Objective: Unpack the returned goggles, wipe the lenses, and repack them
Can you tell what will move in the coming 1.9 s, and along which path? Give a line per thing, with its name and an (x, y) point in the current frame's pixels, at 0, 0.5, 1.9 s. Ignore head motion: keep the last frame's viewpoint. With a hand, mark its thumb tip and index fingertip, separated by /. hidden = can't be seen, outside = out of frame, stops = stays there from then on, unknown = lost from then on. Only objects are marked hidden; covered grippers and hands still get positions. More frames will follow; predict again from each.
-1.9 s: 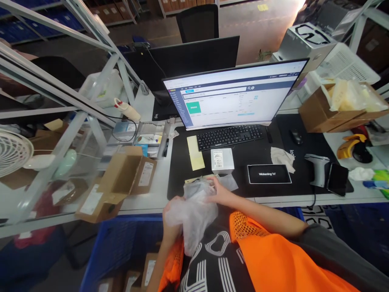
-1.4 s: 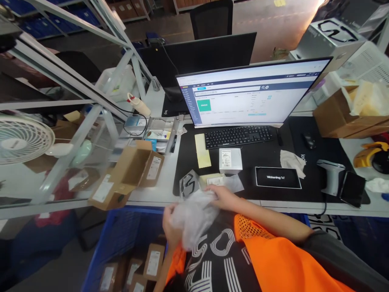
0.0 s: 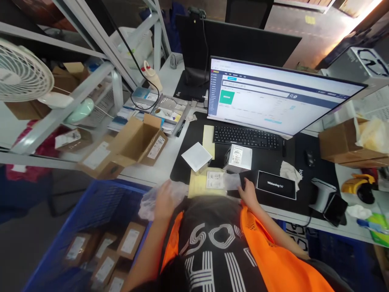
small clear plastic pouch: (232, 181) (232, 184) (232, 189)
label sheet with yellow backing: (215, 179) (216, 180) (222, 183)
right hand: (238, 185)/(241, 178) (237, 184)/(238, 186) (231, 193)/(230, 194)

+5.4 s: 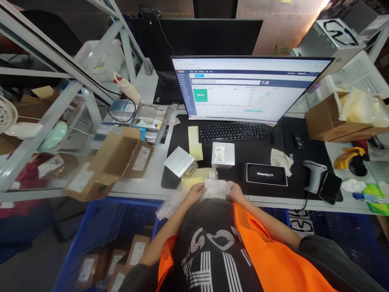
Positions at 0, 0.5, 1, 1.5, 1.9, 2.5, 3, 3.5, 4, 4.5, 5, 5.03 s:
small clear plastic pouch: (219, 190) (219, 190) (219, 189) (222, 187) (199, 181) stops
label sheet with yellow backing: (214, 189) (214, 190) (214, 189) (216, 188) (225, 190) (201, 200) (197, 206) (195, 207) (192, 204) (190, 202) stops
left hand: (208, 187)/(208, 187) (207, 188)/(207, 189) (206, 187)/(205, 187) (203, 186)/(201, 187) (208, 189)/(207, 189) (195, 196)/(202, 189) (195, 200)/(204, 191) (194, 197)/(200, 197) (189, 196)/(195, 197) (189, 194)/(193, 198) stops
right hand: (222, 185)/(223, 187) (221, 188)/(222, 190) (226, 188)/(228, 191) (238, 188)/(238, 191) (236, 189)/(239, 186) (209, 198)/(206, 190) (206, 201)/(203, 197) (204, 204)/(203, 203) (197, 202)/(201, 202) (196, 200)/(197, 199) (195, 202)/(194, 202) (195, 202)/(194, 203)

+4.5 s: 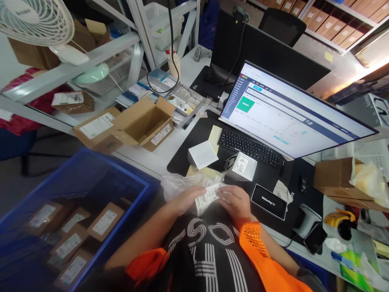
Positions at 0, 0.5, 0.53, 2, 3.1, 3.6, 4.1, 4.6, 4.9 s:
label sheet with yellow backing: (208, 198) (207, 199) (206, 200) (205, 204) (208, 192) (196, 189) (199, 182) stops
left hand: (207, 189)/(208, 194) (207, 191)/(208, 193) (207, 191)/(208, 193) (204, 195)/(212, 188) (203, 187)/(206, 187) (198, 169)/(197, 185) (197, 165)/(199, 177) stops
right hand: (217, 198)/(218, 198) (215, 199)/(214, 200) (216, 200)/(214, 200) (215, 204)/(215, 202) (222, 211)/(219, 211) (214, 156)/(220, 155) (205, 152)/(212, 151) (208, 153)/(212, 153) (208, 153)/(211, 153)

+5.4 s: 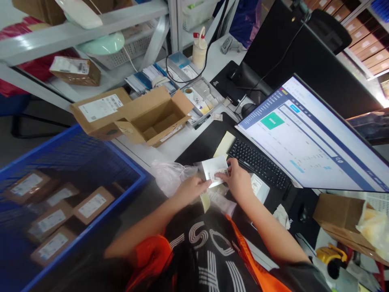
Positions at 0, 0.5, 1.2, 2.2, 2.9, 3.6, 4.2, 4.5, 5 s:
small clear plastic pouch: (224, 203) (224, 203) (226, 217) (228, 220) (227, 219) (225, 217) (221, 216) (225, 211) (223, 211)
label sheet with yellow backing: (205, 201) (203, 197) (203, 203) (229, 223) (227, 226) (226, 225) (222, 223) stops
left hand: (212, 181)/(205, 193) (207, 177)/(202, 191) (204, 207)/(203, 202) (225, 213)/(221, 208) (227, 219)/(220, 215) (228, 221)/(221, 218) (223, 218)/(215, 217) (222, 217)/(214, 218) (223, 220)/(217, 220)
right hand: (217, 171)/(226, 165) (231, 166)/(226, 172) (245, 231)/(243, 230) (241, 232)/(237, 231) (234, 229)/(233, 229) (234, 220)/(235, 216) (224, 220)/(226, 216) (229, 216)/(230, 213) (225, 216)/(225, 212)

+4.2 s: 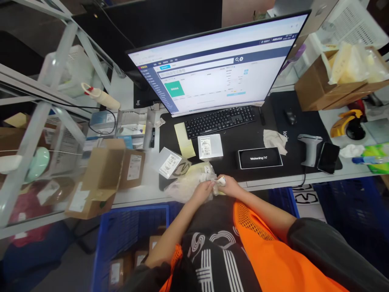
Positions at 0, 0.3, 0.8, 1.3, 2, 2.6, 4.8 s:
small clear plastic pouch: (217, 185) (217, 179) (219, 180) (219, 183) (223, 181) (246, 184) outside
left hand: (217, 185)/(214, 190) (215, 185)/(212, 191) (221, 186)/(218, 189) (227, 189)/(221, 197) (229, 186)/(225, 194) (215, 173)/(210, 173) unknown
right hand: (218, 186)/(218, 182) (222, 180)/(222, 176) (220, 182)/(221, 178) (219, 183)/(220, 180) (221, 189)/(221, 186) (250, 187)/(248, 191) outside

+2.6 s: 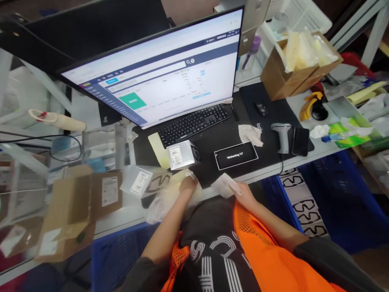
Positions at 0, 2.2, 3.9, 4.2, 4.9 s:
large translucent plastic bag: (161, 204) hidden (375, 221) (383, 224) outside
small clear plastic pouch: (226, 186) outside outside outside outside
packet of yellow label sheets: (181, 180) hidden (372, 222) (376, 217) outside
right hand: (230, 188)/(229, 192) outside outside outside outside

